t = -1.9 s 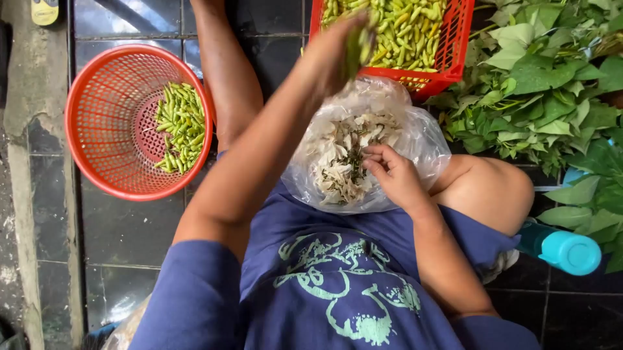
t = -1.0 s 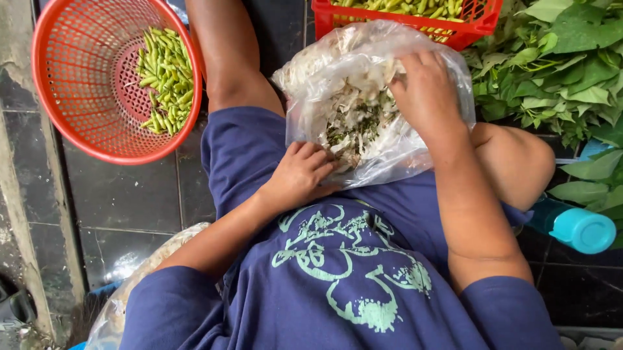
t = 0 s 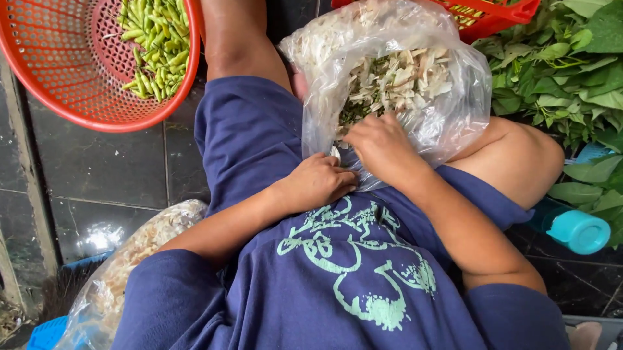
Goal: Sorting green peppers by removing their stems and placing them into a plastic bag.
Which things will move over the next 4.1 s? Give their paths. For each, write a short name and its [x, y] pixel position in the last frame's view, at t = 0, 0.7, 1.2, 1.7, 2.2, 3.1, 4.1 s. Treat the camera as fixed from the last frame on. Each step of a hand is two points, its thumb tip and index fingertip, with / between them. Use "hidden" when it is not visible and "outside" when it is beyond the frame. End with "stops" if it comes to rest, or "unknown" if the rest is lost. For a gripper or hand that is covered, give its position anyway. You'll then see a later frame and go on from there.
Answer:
clear plastic bag of vegetable scraps: [391, 89] [389, 91] [394, 92] [408, 91] [408, 87] [396, 84] [398, 85]
small green pepper: hidden [360, 136] [368, 146] hidden hidden hidden hidden
left hand: [353, 185]/[346, 182] [352, 168]/[352, 158] [365, 140]/[365, 144] [413, 13]/[406, 21] [361, 137]/[361, 123] [340, 160]/[333, 133] [341, 116]/[336, 95]
right hand: [356, 139]/[348, 141] [365, 139]/[364, 137] [368, 144]/[375, 148] [390, 94]/[408, 52] [438, 76]/[435, 40] [371, 116]/[361, 66] [400, 130]/[408, 118]

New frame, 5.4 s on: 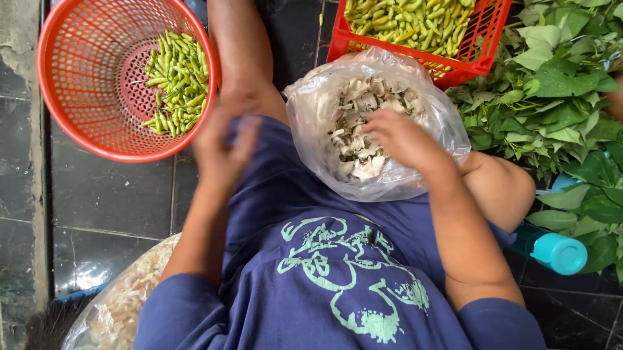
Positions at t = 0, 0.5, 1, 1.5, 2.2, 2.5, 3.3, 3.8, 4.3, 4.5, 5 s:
round red plastic colander: [128, 74] [130, 68] [152, 47] [420, 91] [445, 111] [432, 106] outside [105, 93] [115, 77] stops
pile of green peppers with stems: [178, 84] [180, 79] [224, 46] [303, 78] [394, 114] [390, 126] [371, 130] [367, 137] [371, 124] stops
left hand: [263, 118]/[256, 104] [178, 128]/[177, 133] [200, 136]/[179, 113] [302, 132]/[295, 118] [314, 135]/[313, 120] [316, 136]/[312, 128] [222, 86]/[196, 77] [167, 146]/[166, 148] [284, 146]/[276, 115] [332, 124]/[345, 100] [362, 151]/[359, 127]
right hand: [371, 132]/[364, 134] [377, 134]/[373, 124] [395, 121]/[394, 108] [426, 104]/[438, 76] [430, 116]/[437, 93] [450, 85]/[456, 57] [402, 100]/[400, 100] [349, 164]/[347, 130] [384, 91]/[385, 71] [355, 124]/[349, 115] [361, 145]/[360, 128]

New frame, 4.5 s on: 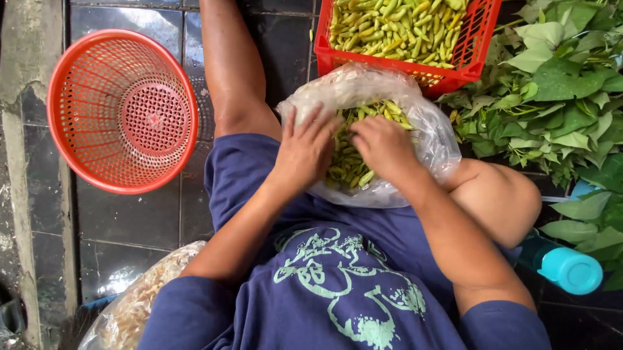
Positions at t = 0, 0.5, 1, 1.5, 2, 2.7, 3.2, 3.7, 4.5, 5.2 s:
handful of destemmed green peppers: hidden [354, 153] [356, 162] [316, 133] [349, 150] [322, 146] [323, 148] [341, 149] [348, 156] [341, 149]
left hand: [331, 139]/[341, 116] [359, 164]/[355, 141] [356, 168]/[352, 161] [313, 132]/[318, 120] [345, 151]/[350, 144] [320, 145]/[325, 138] [321, 141]/[330, 133] [338, 147]/[343, 139] [356, 154]/[359, 148] [338, 148]/[350, 135]
right hand: [357, 137]/[350, 129] [358, 158]/[357, 142] [359, 154]/[360, 156] [345, 145]/[341, 146] [354, 146]/[355, 145] [361, 146]/[355, 144] [358, 146]/[358, 141] [368, 148]/[365, 142] [363, 150]/[363, 145] [391, 129]/[394, 120]

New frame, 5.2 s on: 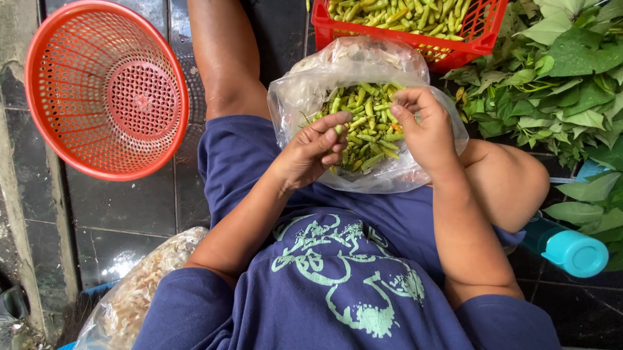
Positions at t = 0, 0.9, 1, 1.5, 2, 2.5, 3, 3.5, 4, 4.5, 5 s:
handful of destemmed green peppers: [339, 131] [350, 147] [346, 151] [333, 145] [347, 147] [320, 156] [345, 152] [347, 151] [336, 156] [312, 154] [329, 160]
left hand: [336, 130]/[348, 116] [347, 136]/[354, 139] [345, 136]/[355, 141] [335, 129]/[343, 126] [344, 133]/[348, 137] [327, 141]/[332, 138] [346, 141]/[351, 143] [341, 142]/[344, 147] [343, 137]/[339, 144] [316, 144]/[316, 135] [335, 139]/[340, 142]
right hand: [392, 108]/[395, 99] [357, 142]/[360, 146] [360, 148]/[361, 152] [365, 119]/[370, 117] [352, 145]/[357, 145] [369, 150]/[378, 141] [346, 159]/[346, 144] [359, 135]/[354, 144] [353, 126]/[358, 130] [359, 151]/[360, 142] [364, 146]/[360, 141]

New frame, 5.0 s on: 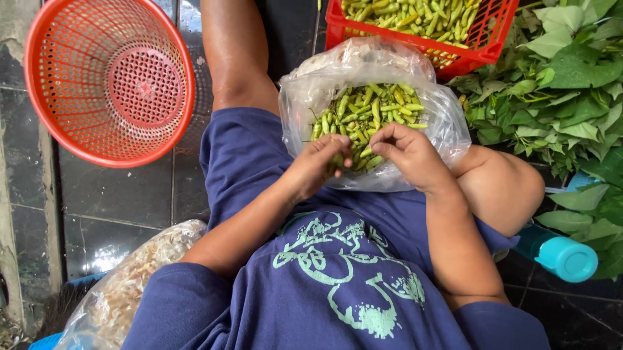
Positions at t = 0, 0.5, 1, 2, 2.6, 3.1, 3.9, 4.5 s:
handful of destemmed green peppers: [337, 160] [345, 156] [334, 148] [355, 158] [346, 158] [344, 153] [350, 137] hidden
left hand: [343, 140]/[348, 143] [361, 156]/[360, 160] [344, 134]/[348, 132] [360, 152]/[363, 155] [354, 144]/[360, 147] [346, 135]/[357, 133] [360, 110]/[364, 120] [310, 117]/[320, 110]
right hand: [372, 148]/[369, 143] [369, 148]/[370, 153] [368, 171]/[368, 164] [367, 145]/[370, 145] [384, 128]/[392, 115] [373, 160]/[378, 146] [369, 161]/[370, 160] [364, 168]/[364, 157]

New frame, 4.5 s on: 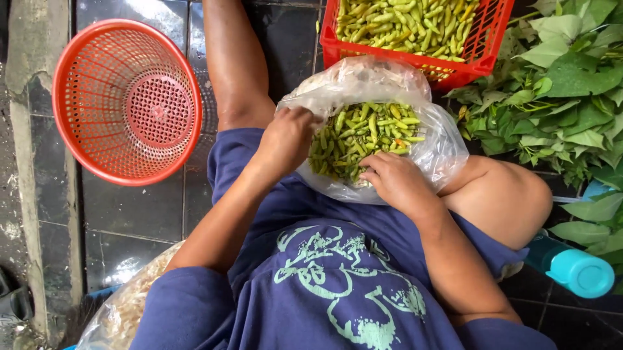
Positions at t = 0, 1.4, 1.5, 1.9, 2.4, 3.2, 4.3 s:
small green pepper: hidden [379, 164] [375, 162] [374, 158] [393, 152] [379, 152] [373, 165]
left hand: [308, 129]/[318, 122] [331, 160]/[331, 157] [331, 163]/[331, 159] [342, 163]/[341, 160] [340, 149]/[340, 145] [350, 161]/[352, 156] [342, 146]/[345, 144]
right hand: [363, 178]/[364, 167] [372, 141]/[368, 147] [367, 146]/[364, 151] [354, 156]/[354, 152] [397, 137]/[399, 133] [360, 149]/[365, 144] [348, 159]/[356, 153]

